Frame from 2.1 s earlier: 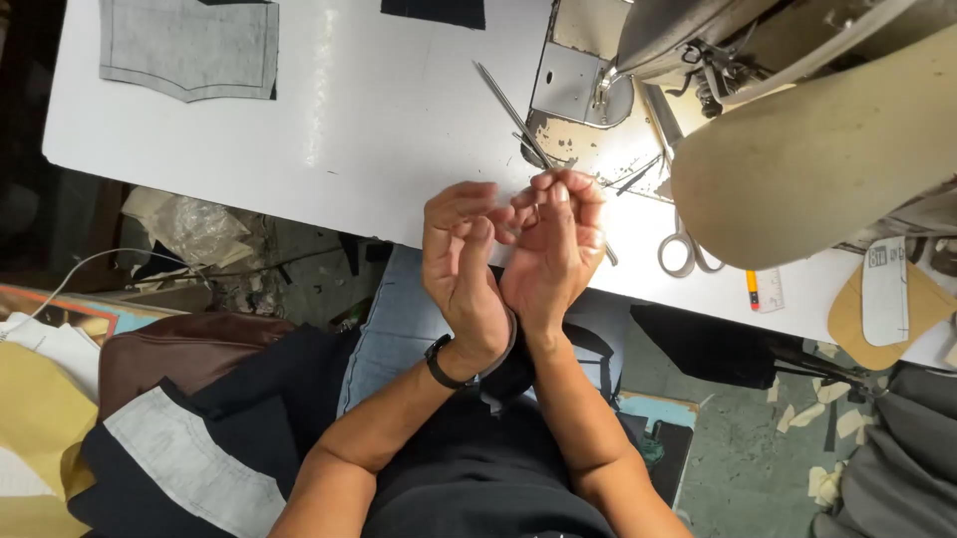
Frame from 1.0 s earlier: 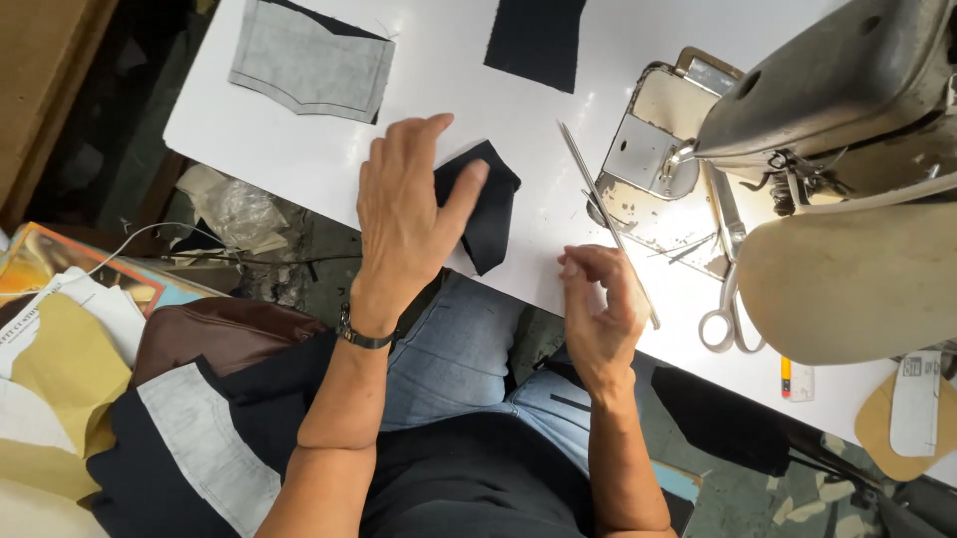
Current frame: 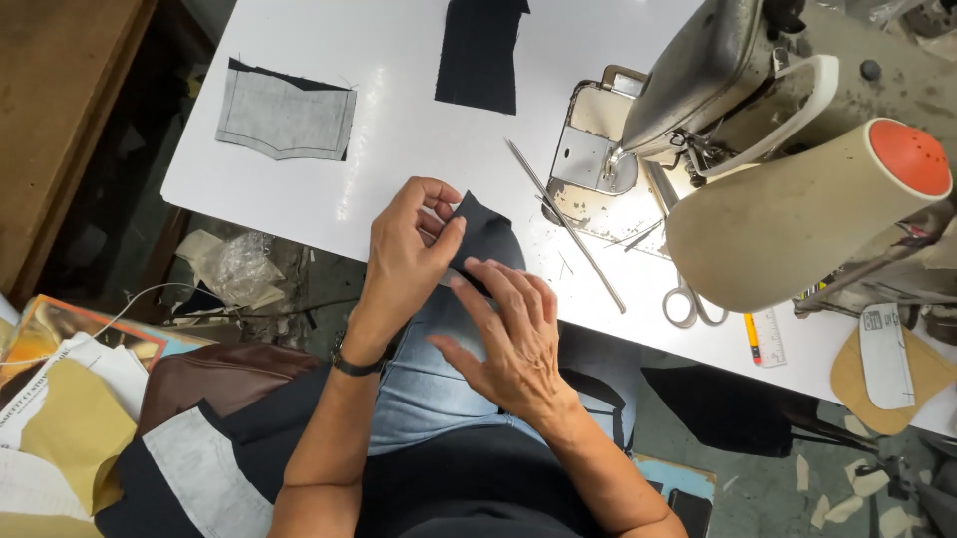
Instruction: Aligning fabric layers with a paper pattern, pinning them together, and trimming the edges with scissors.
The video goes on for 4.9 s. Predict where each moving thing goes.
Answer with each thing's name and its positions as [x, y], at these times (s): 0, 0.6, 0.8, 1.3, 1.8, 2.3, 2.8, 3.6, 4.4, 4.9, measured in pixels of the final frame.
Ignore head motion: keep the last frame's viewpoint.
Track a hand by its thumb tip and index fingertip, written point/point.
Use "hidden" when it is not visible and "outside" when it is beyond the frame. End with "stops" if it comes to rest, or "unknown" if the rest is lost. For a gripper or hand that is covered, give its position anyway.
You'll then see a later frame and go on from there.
small black fabric piece with grey lining: [484, 244] [547, 286] [551, 298] [537, 316] [533, 324] [530, 326] [557, 315] [607, 326] [611, 334] [610, 337]
left hand: [459, 222]/[456, 199] [539, 278]/[525, 227] [548, 289]/[545, 267] [539, 297]/[548, 281] [540, 300]/[546, 287] [529, 307]/[541, 278] [570, 298]/[576, 278] [590, 310]/[599, 300] [592, 316]/[596, 316] [585, 320]/[590, 322]
right hand: [430, 326]/[451, 279] [549, 279]/[579, 250] [559, 288]/[606, 242] [544, 292]/[559, 270] [535, 302]/[552, 286] [550, 306]/[537, 311] [574, 301]/[572, 288] [601, 314]/[606, 311] [590, 324]/[603, 323] [588, 326]/[597, 327]

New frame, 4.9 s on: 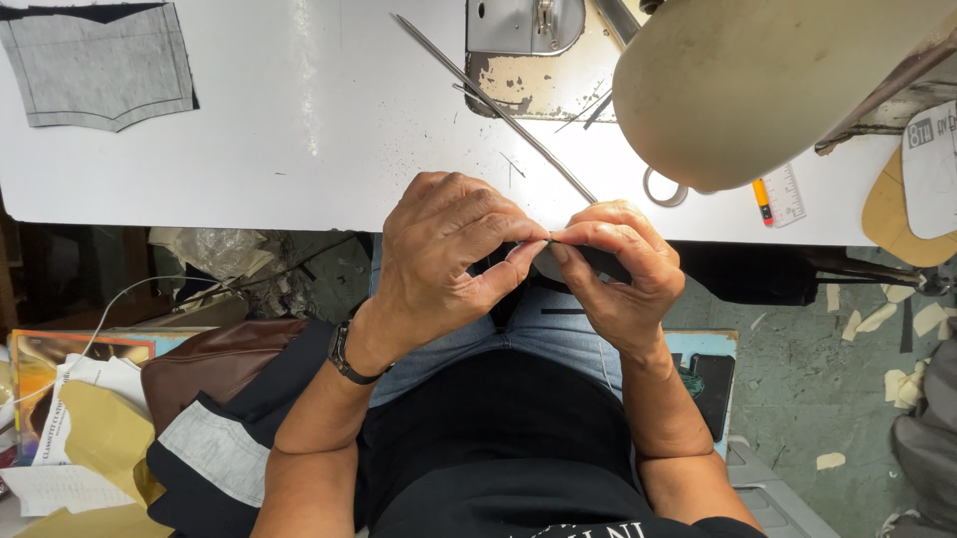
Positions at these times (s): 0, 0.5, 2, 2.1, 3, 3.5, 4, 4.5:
small black fabric piece with grey lining: [562, 259] [569, 259] [571, 248] [572, 253] [576, 256] [571, 248] [561, 249] [562, 239]
left hand: [535, 237]/[538, 241] [538, 238]/[538, 239] [551, 237]/[576, 211] [549, 244]/[577, 211] [576, 236]/[567, 222] [561, 241]/[554, 227] stops
right hand: [546, 240]/[557, 239] [547, 241]/[560, 240] [565, 208]/[575, 206] [569, 211]/[579, 210] [570, 233]/[583, 227] [556, 237]/[575, 233] [558, 229]/[571, 225] [563, 232]/[569, 232]

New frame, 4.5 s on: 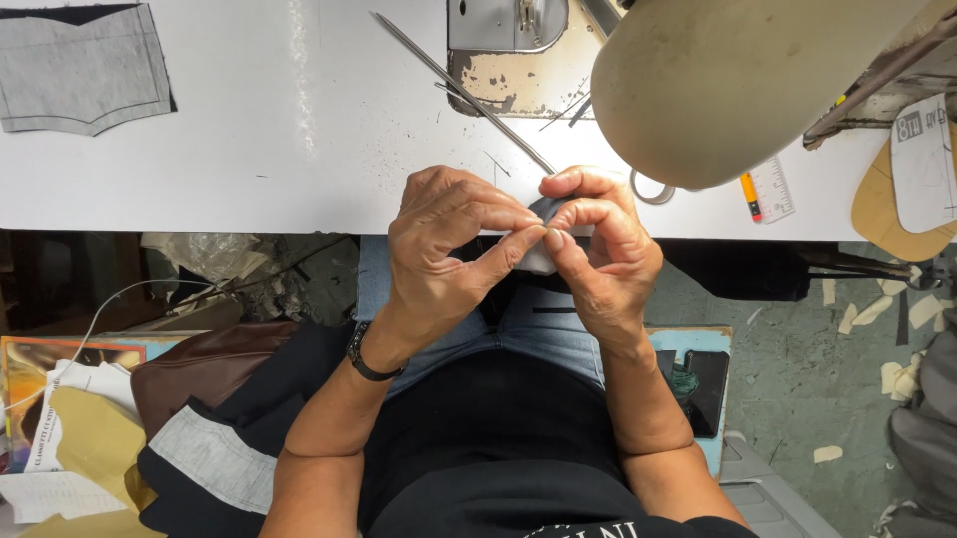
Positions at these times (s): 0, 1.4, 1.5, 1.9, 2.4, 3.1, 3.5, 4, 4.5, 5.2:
small black fabric piece with grey lining: [544, 236] [570, 244] [574, 244] [566, 250] [556, 252] [564, 261] [572, 256] [575, 250] [555, 282] [558, 255]
left hand: [541, 232]/[533, 226] [544, 255]/[538, 248] [549, 265]/[543, 258] [542, 276]/[540, 270] [536, 278]/[532, 274] [541, 259]/[551, 232] [549, 249]/[559, 235] [552, 249]/[557, 205] [544, 280]/[558, 246] [533, 245]/[536, 232]
right hand: [545, 229]/[552, 229] [538, 272]/[551, 240] [539, 275]/[555, 240] [548, 275]/[561, 244] [560, 277]/[560, 249] [545, 294]/[557, 265] [556, 276]/[564, 248] [547, 268]/[561, 244] [530, 310]/[543, 275] [554, 252]/[563, 245]

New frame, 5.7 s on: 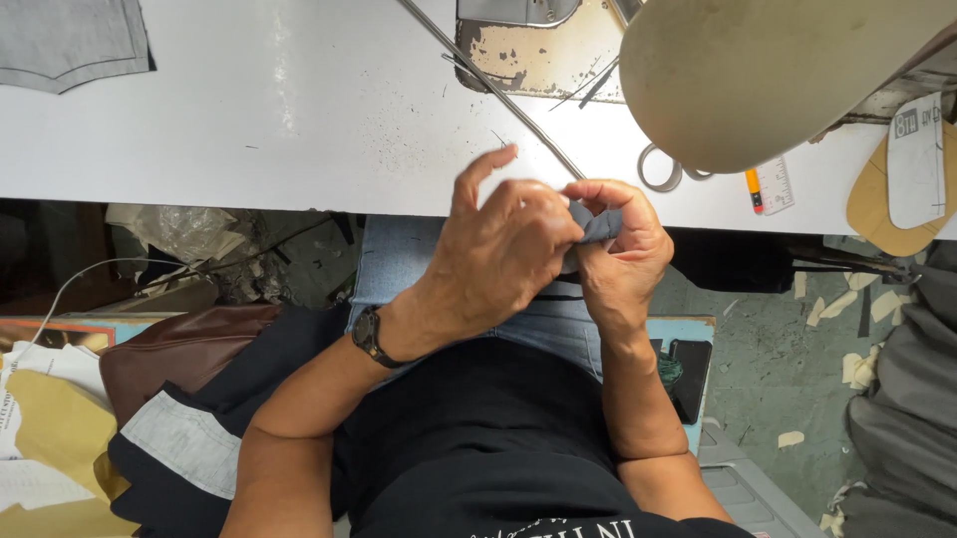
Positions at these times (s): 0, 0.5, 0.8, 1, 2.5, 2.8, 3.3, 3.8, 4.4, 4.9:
small black fabric piece with grey lining: [592, 227] [582, 210] [584, 211] [568, 219] [393, 150] [393, 145] [416, 154] [422, 158] [414, 184] [446, 199]
long thin metal rod: [490, 87] [490, 87] [490, 87] [490, 87] [529, 94] [504, 210] [485, 205] [484, 203] [506, 246] [510, 257]
left hand: [568, 227]/[575, 228] [550, 261]/[536, 241] [588, 258]/[551, 210] [575, 243]/[557, 170] [373, 133]/[385, 143] [372, 126]/[384, 142] [400, 145]/[413, 150] [414, 153]/[422, 156] [444, 200]/[420, 160] [475, 217]/[452, 186]
right hand: [589, 251]/[575, 194] [583, 205]/[588, 191] [579, 212]/[583, 194] [574, 220]/[583, 203] [612, 161]/[608, 163] [595, 255]/[593, 246] [587, 234]/[573, 232] [586, 218]/[566, 225] [551, 253]/[554, 249] [540, 268]/[536, 257]

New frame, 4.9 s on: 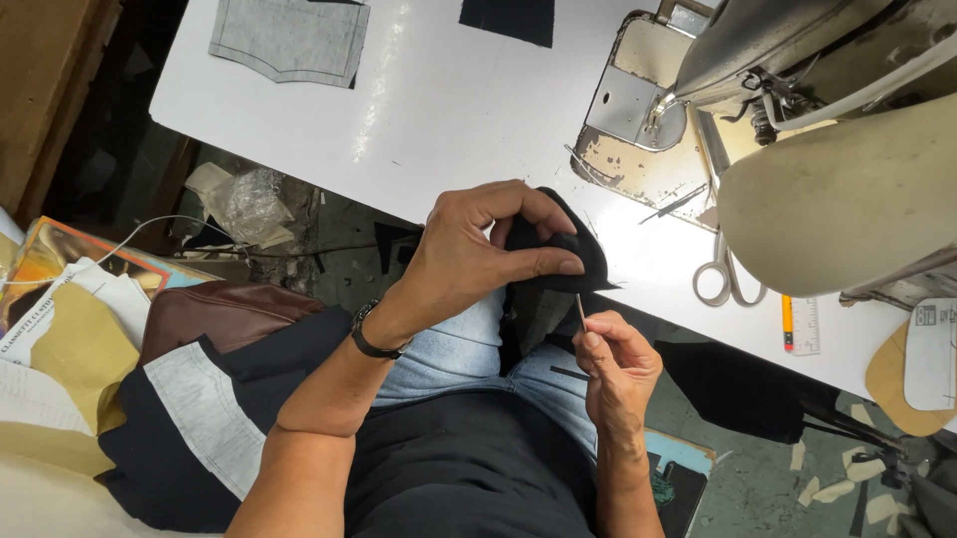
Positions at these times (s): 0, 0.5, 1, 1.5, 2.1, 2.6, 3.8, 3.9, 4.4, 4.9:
small black fabric piece with grey lining: [561, 244] [582, 251] [585, 270] [590, 264] [555, 223] [540, 224] [548, 220] [549, 220] [545, 221] [551, 226]
long thin metal rod: [580, 311] [586, 311] [575, 318] [571, 316] [593, 279] stops
left hand: [580, 264]/[568, 236] [579, 259]/[581, 245] [593, 273]/[577, 268] [594, 268]/[581, 267] [520, 201]/[546, 208] [505, 210]/[526, 200] [509, 209]/[535, 207] [511, 207]/[538, 210] [510, 207]/[536, 210] [516, 213]/[539, 219]
right hand: [587, 335]/[587, 325] [590, 333]/[591, 324] [574, 328]/[575, 321] [572, 330]/[572, 322] [638, 349]/[639, 336] [653, 345]/[642, 340] [641, 340]/[642, 332] [641, 339]/[642, 331] [643, 341]/[651, 338] [648, 336]/[641, 329]

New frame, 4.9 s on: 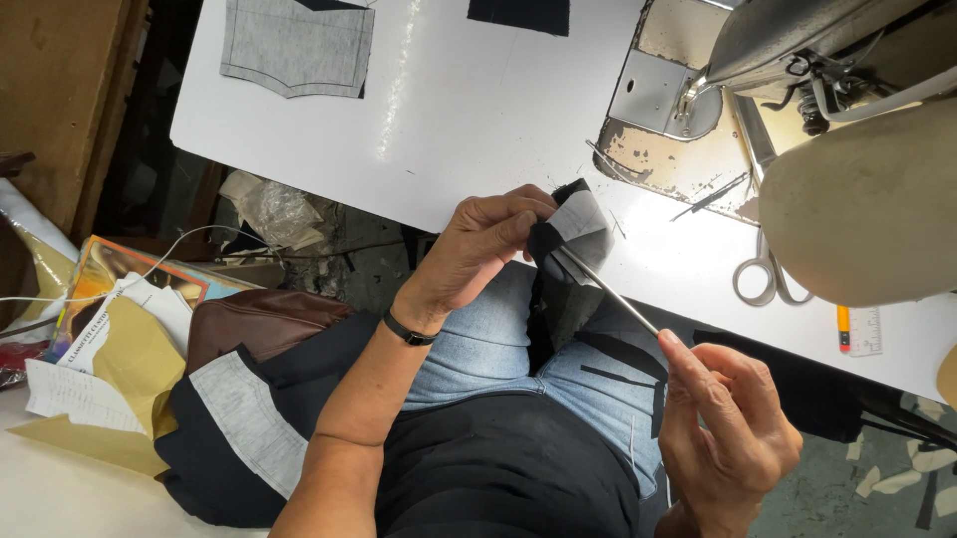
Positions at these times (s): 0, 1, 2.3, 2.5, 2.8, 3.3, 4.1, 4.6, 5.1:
small black fabric piece with grey lining: [568, 232] [610, 259] [653, 293] [645, 291] [650, 294] [637, 288] [642, 285] [644, 284] [564, 218]
long thin metal rod: [610, 291] [593, 311] [591, 341] [595, 338] [594, 336] [591, 341] [606, 331] [602, 334] [728, 266]
left hand: [530, 221]/[555, 225] [620, 270]/[613, 251] [661, 293]/[650, 290] [650, 287]/[625, 290] [657, 295]/[647, 280] [650, 284]/[624, 292] [657, 286]/[626, 285] [659, 287]/[625, 288] [558, 207]/[554, 207]
right hand: [678, 343]/[670, 339] [591, 338]/[592, 324] [591, 355]/[603, 337] [597, 355]/[607, 336] [599, 350]/[606, 335] [597, 350]/[607, 338] [607, 346]/[613, 328] [600, 351]/[609, 332] [745, 340]/[748, 320]

